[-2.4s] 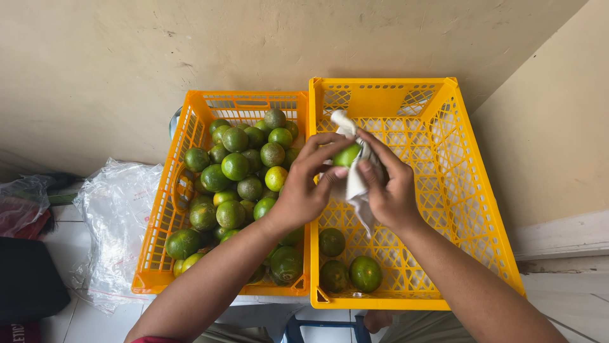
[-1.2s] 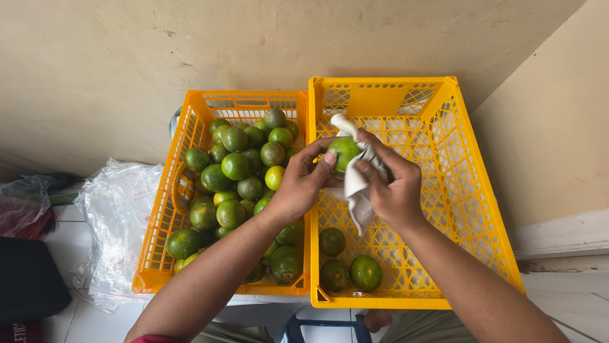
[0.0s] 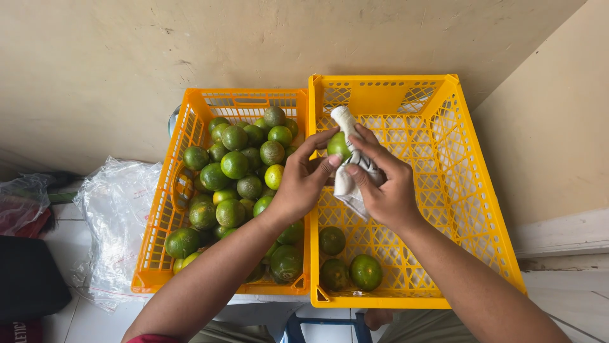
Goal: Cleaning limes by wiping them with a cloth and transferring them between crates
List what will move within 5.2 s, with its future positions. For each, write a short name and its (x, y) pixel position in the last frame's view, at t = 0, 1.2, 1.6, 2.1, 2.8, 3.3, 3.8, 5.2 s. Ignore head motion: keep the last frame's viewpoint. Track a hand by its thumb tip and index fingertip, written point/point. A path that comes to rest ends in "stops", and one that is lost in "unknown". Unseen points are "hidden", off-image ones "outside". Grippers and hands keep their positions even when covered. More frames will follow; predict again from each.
white cloth with black lettering: (354, 170) (355, 174) (356, 184) (354, 178) (354, 168) (355, 174) (350, 176) (351, 172)
left hand: (341, 157)/(339, 129) (333, 157)/(337, 128) (348, 165)/(344, 133) (345, 165)/(333, 129) (332, 156)/(338, 128) (341, 163)/(349, 129) (338, 159)/(345, 136) (322, 145)/(327, 133)
right hand: (350, 165)/(349, 136) (357, 164)/(362, 129) (379, 149)/(359, 129) (376, 150)/(366, 123) (349, 165)/(354, 130) (363, 160)/(363, 126) (351, 165)/(353, 132) (345, 170)/(353, 134)

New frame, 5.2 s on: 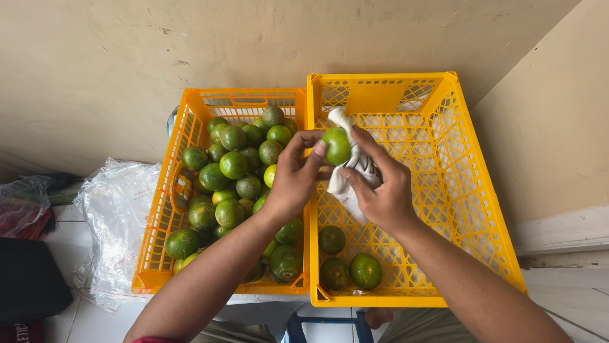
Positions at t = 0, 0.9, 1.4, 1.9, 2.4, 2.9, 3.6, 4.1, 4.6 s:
green lime: (336, 146) (347, 155) (350, 150) (348, 152) (346, 146) (337, 154) (343, 154) (347, 156) (351, 151)
left hand: (322, 144)/(327, 133) (334, 157)/(348, 134) (344, 164)/(351, 132) (335, 160)/(336, 131) (336, 160)/(335, 124) (316, 146)/(331, 132) (337, 163)/(340, 129) (344, 169)/(352, 137) (347, 171)/(338, 131)
right hand: (345, 170)/(353, 134) (368, 154)/(360, 125) (369, 153)/(365, 130) (363, 160)/(363, 133) (360, 160)/(363, 130) (348, 170)/(355, 135) (357, 160)/(355, 129) (373, 151)/(357, 129) (374, 155)/(364, 126)

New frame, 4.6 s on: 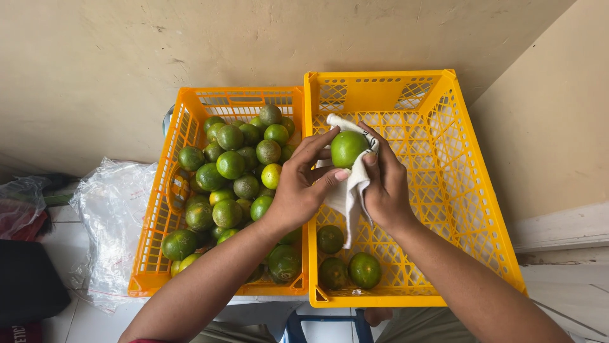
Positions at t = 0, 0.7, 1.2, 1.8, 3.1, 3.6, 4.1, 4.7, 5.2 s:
green lime: (349, 150) (337, 151) (338, 155) (332, 152) (334, 152) (334, 155) (331, 154) (335, 155) (330, 153)
white cloth with black lettering: (354, 179) (350, 172) (348, 178) (344, 165) (346, 171) (345, 165) (344, 168) (345, 160) (343, 155)
left hand: (346, 170)/(337, 130) (318, 148)/(335, 132) (320, 147)/(328, 131) (326, 155)/(328, 136) (314, 147)/(321, 133) (319, 147)/(328, 136) (316, 148)/(327, 135) (328, 156)/(336, 137) (316, 148)/(327, 137)
right hand: (373, 154)/(362, 125) (342, 171)/(352, 129) (354, 158)/(349, 140) (343, 166)/(340, 139) (341, 170)/(346, 135) (343, 171)/(340, 143) (339, 172)/(340, 140) (342, 172)/(342, 137) (335, 178)/(333, 146)

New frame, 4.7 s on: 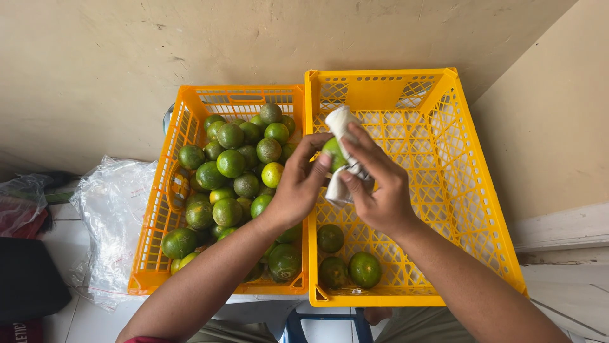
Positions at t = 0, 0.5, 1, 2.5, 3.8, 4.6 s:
white cloth with black lettering: (344, 159) (342, 154) (342, 157) (345, 172) (342, 160) (352, 177)
left hand: (327, 154)/(336, 136) (315, 147)/(326, 136) (311, 145)/(327, 139) (333, 159)/(329, 120) (322, 150)/(329, 137) (334, 158)/(339, 128)
right hand: (342, 171)/(342, 136) (335, 177)/(333, 145) (330, 187)/(326, 150) (347, 165)/(346, 135) (342, 169)/(336, 145) (372, 152)/(362, 128)

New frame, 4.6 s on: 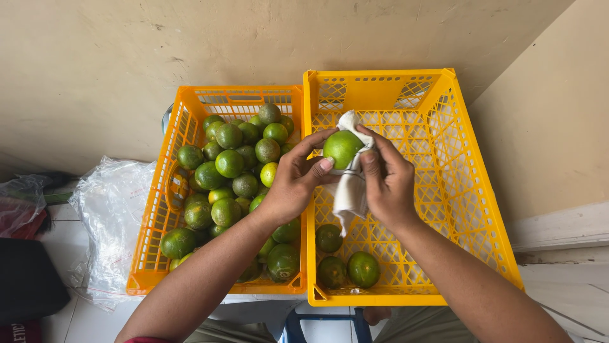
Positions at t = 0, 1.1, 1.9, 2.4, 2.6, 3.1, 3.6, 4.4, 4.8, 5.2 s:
green lime: (343, 150) (338, 151) (341, 152) (332, 148) (325, 144) (329, 149) (328, 147) (335, 147) (336, 153) (332, 150)
white cloth with black lettering: (350, 177) (350, 181) (350, 180) (346, 179) (339, 160) (340, 166) (338, 162) (341, 186) (346, 178) (343, 167)
left hand: (333, 158)/(337, 128) (333, 158)/(331, 131) (341, 169)/(342, 138) (339, 167)/(316, 123) (322, 149)/(321, 125) (318, 148)/(326, 136) (323, 152)/(325, 126) (330, 157)/(329, 127) (341, 169)/(339, 135) (326, 153)/(327, 133)
right hand: (371, 152)/(360, 128) (357, 154)/(345, 128) (365, 151)/(351, 123) (357, 156)/(347, 128) (342, 165)/(334, 137) (339, 167)/(335, 137) (342, 164)/(337, 134) (351, 159)/(348, 124) (353, 160)/(347, 127) (346, 164)/(342, 130)

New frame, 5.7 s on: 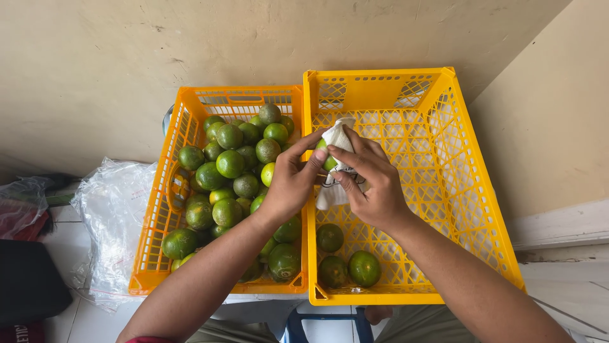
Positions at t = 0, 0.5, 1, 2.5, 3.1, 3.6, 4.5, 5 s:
green lime: (327, 153) (333, 143) (328, 150) (335, 151) (259, 113) (314, 142) (384, 213) (392, 256)
white cloth with black lettering: (338, 162) (344, 163) (342, 163) (345, 178) (351, 115) (307, 142) stops
left hand: (325, 151)/(328, 129) (326, 155)/(325, 127) (314, 144)/(326, 126) (322, 151)/(331, 134) (256, 116)/(250, 105) (312, 135)/(309, 128) (362, 234)/(360, 223) (343, 257)/(341, 253)
right hand: (336, 171)/(328, 145) (346, 161)/(341, 130) (338, 168)/(331, 141) (345, 163)/(345, 130) (356, 139)/(353, 129) (345, 151)/(341, 137) (383, 223)/(376, 201) (394, 258)/(384, 244)

